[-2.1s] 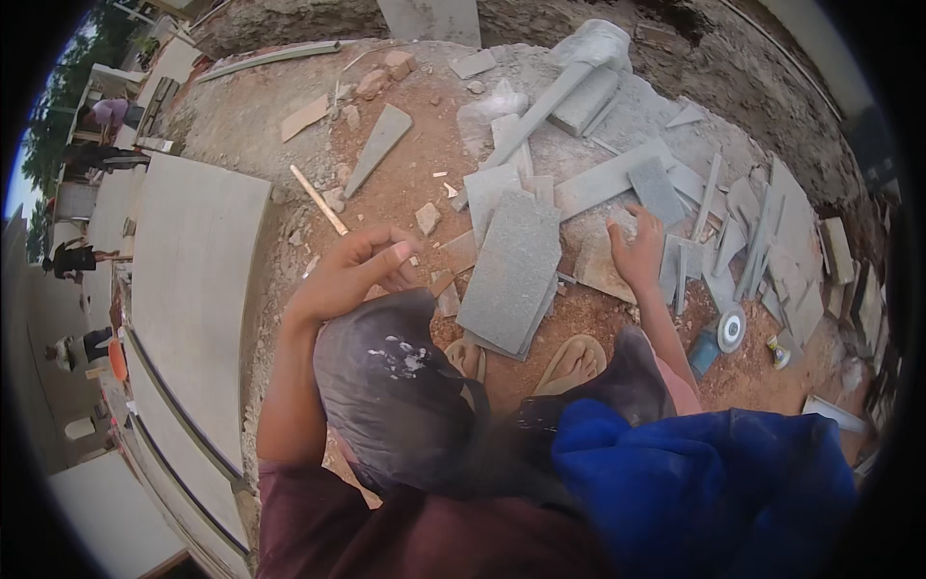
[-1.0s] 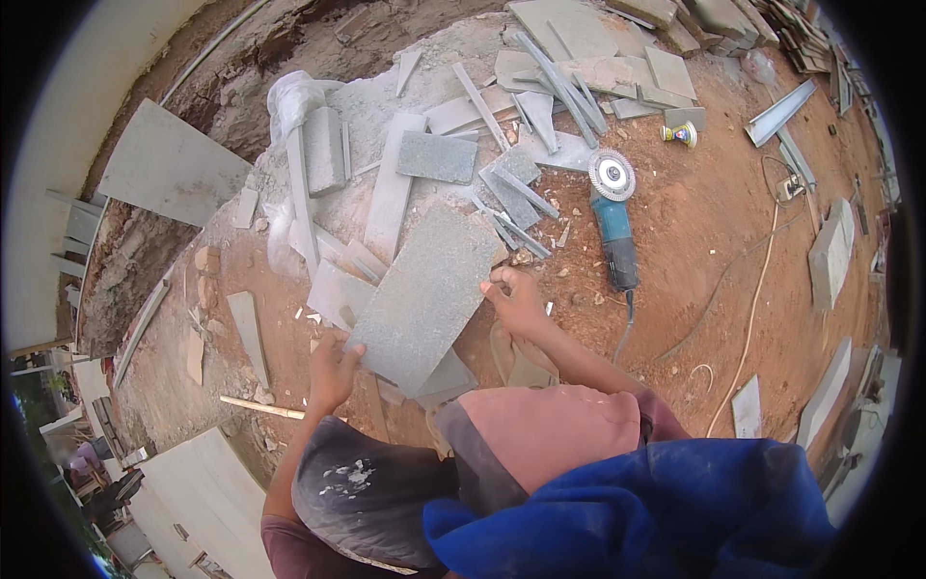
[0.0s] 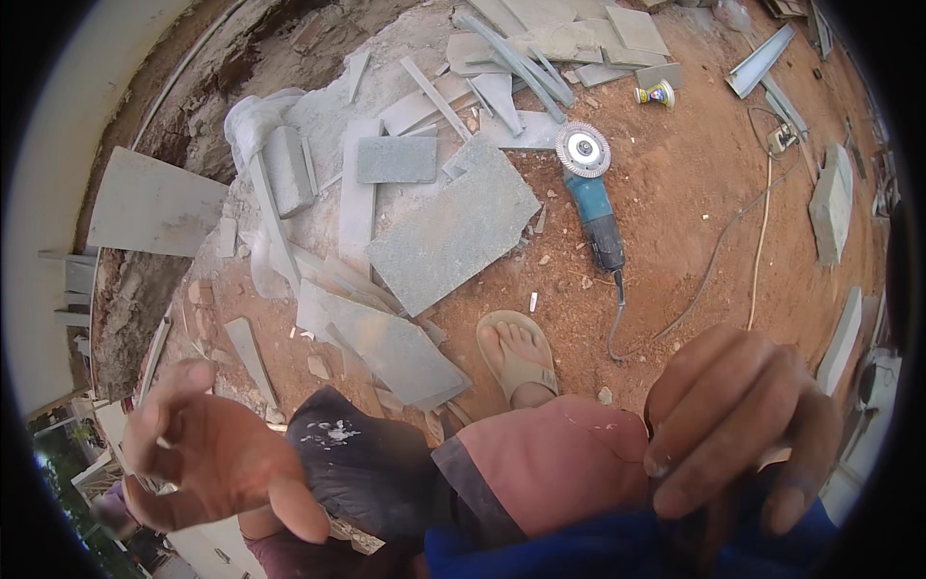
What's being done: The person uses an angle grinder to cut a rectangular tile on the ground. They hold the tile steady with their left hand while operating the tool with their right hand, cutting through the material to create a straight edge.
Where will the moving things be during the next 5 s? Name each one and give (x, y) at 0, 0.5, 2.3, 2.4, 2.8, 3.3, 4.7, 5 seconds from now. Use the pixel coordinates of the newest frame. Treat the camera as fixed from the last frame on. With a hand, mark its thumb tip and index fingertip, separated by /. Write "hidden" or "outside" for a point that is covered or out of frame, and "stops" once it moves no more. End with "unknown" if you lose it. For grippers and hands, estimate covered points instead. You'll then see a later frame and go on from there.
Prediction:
gray rectangular stone tile: (453, 233) (453, 233) (458, 240) (457, 239) (461, 233) (469, 227) (466, 210) (463, 214)
teal angle grinder: (592, 198) (592, 198) (592, 198) (592, 198) (596, 184) (599, 188) (614, 210) (593, 228)
left hand: (325, 518)/(117, 447) outside (405, 252)/(392, 221) (407, 260)/(391, 221) (453, 311)/(430, 212) (458, 295)/(440, 213) (447, 287)/(427, 211) (460, 291)/(429, 214)

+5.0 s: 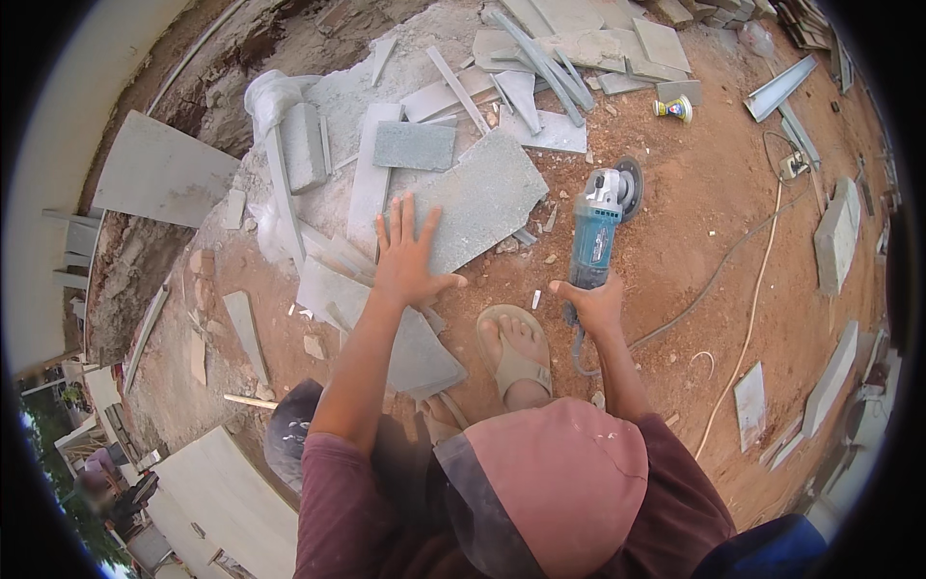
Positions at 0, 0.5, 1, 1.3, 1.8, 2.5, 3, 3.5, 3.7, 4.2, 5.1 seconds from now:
gray rectangular stone tile: (470, 204) (446, 224) (446, 224) (446, 224) (446, 224) (467, 207) stops
teal angle grinder: (598, 229) (533, 182) (544, 197) (544, 202) (534, 202) (453, 203) stops
left hand: (460, 283)/(435, 203) (530, 302)/(524, 274) (531, 307)/(531, 302) (534, 311)/(534, 311) (545, 311)/(542, 311) (449, 279)/(405, 202) stops
right hand: (557, 285)/(575, 274) (516, 259)/(528, 240) (517, 267)/(527, 250) (521, 271)/(531, 254) (518, 267)/(530, 249) (457, 273)/(489, 243) stops

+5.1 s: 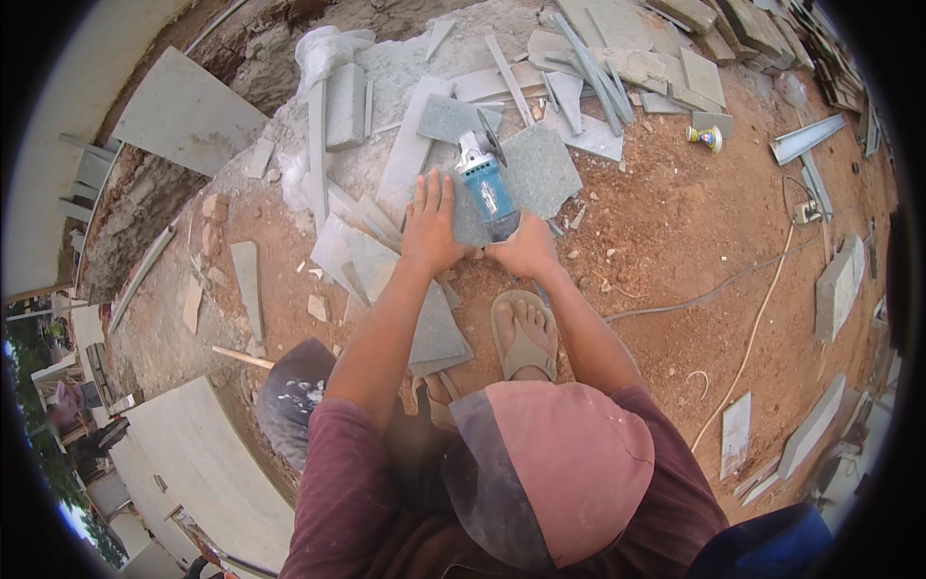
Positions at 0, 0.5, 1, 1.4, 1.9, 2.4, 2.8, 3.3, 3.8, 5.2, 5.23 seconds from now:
teal angle grinder: (488, 184) (489, 188) (491, 192) (493, 196) (496, 204) (498, 208) (500, 213) (503, 221) (507, 229) (515, 248) (516, 248)

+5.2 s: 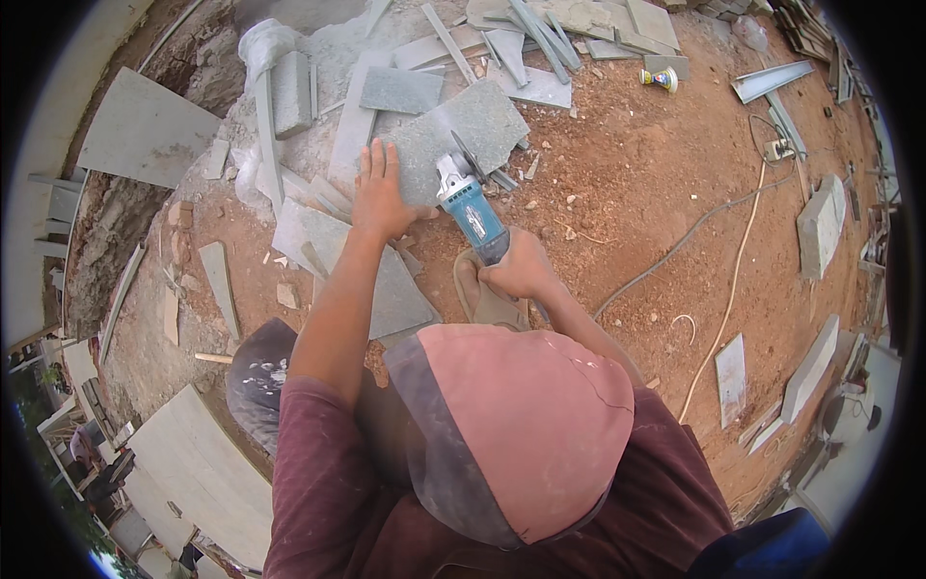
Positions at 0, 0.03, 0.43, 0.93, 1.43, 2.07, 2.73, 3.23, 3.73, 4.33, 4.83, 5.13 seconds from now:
teal angle grinder: (470, 206) (470, 206) (473, 211) (476, 215) (479, 219) (479, 218) (474, 210) (468, 200) (464, 191) (456, 183) (454, 175) (451, 170)
right hand: (482, 270)/(503, 250) (482, 270)/(503, 250) (486, 276)/(505, 257) (487, 278)/(504, 258) (490, 281)/(508, 262) (491, 281)/(508, 261) (485, 273)/(500, 250) (478, 265)/(498, 243) (476, 255)/(492, 233) (470, 244)/(486, 221) (466, 237)/(482, 219) (464, 233)/(480, 213)

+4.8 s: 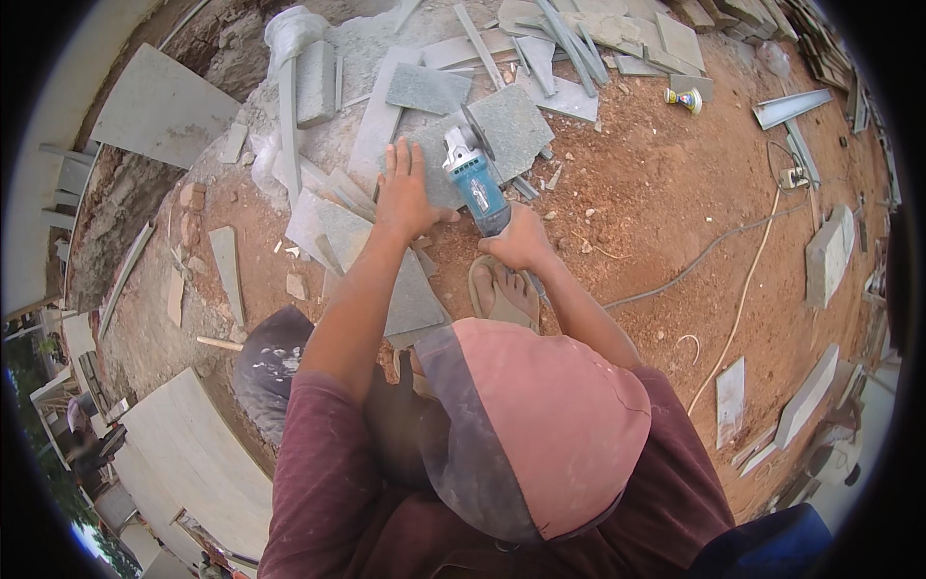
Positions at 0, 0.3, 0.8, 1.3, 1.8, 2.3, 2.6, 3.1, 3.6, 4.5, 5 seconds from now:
teal angle grinder: (475, 179) (472, 175) (468, 172) (464, 164) (462, 158) (459, 154) (457, 149) (450, 134) stops
right hand: (482, 243)/(499, 226) (481, 239)/(498, 219) (478, 234)/(495, 216) (476, 227)/(494, 208) (473, 223)/(494, 205) (472, 218)/(495, 203) (470, 212)/(494, 202) (462, 198)/(485, 187) stops

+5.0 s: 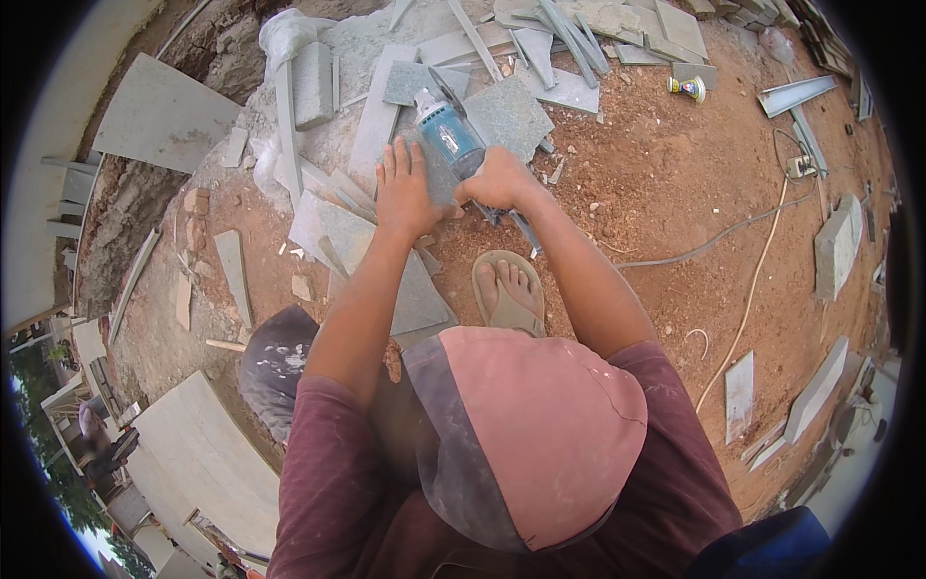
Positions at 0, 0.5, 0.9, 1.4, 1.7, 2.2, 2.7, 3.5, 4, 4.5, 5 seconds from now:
teal angle grinder: (450, 132) (452, 133) (454, 136) (454, 137) (455, 137) (456, 140) (459, 142) (461, 145) (464, 149) (466, 153) (468, 156)
right hand: (464, 199)/(485, 183) (467, 203)/(488, 187) (468, 208)/(489, 191) (471, 203)/(490, 196) (470, 205)/(493, 196) (470, 211)/(491, 195) (473, 211)/(497, 201) (476, 218)/(496, 204) (476, 221)/(499, 207) stops

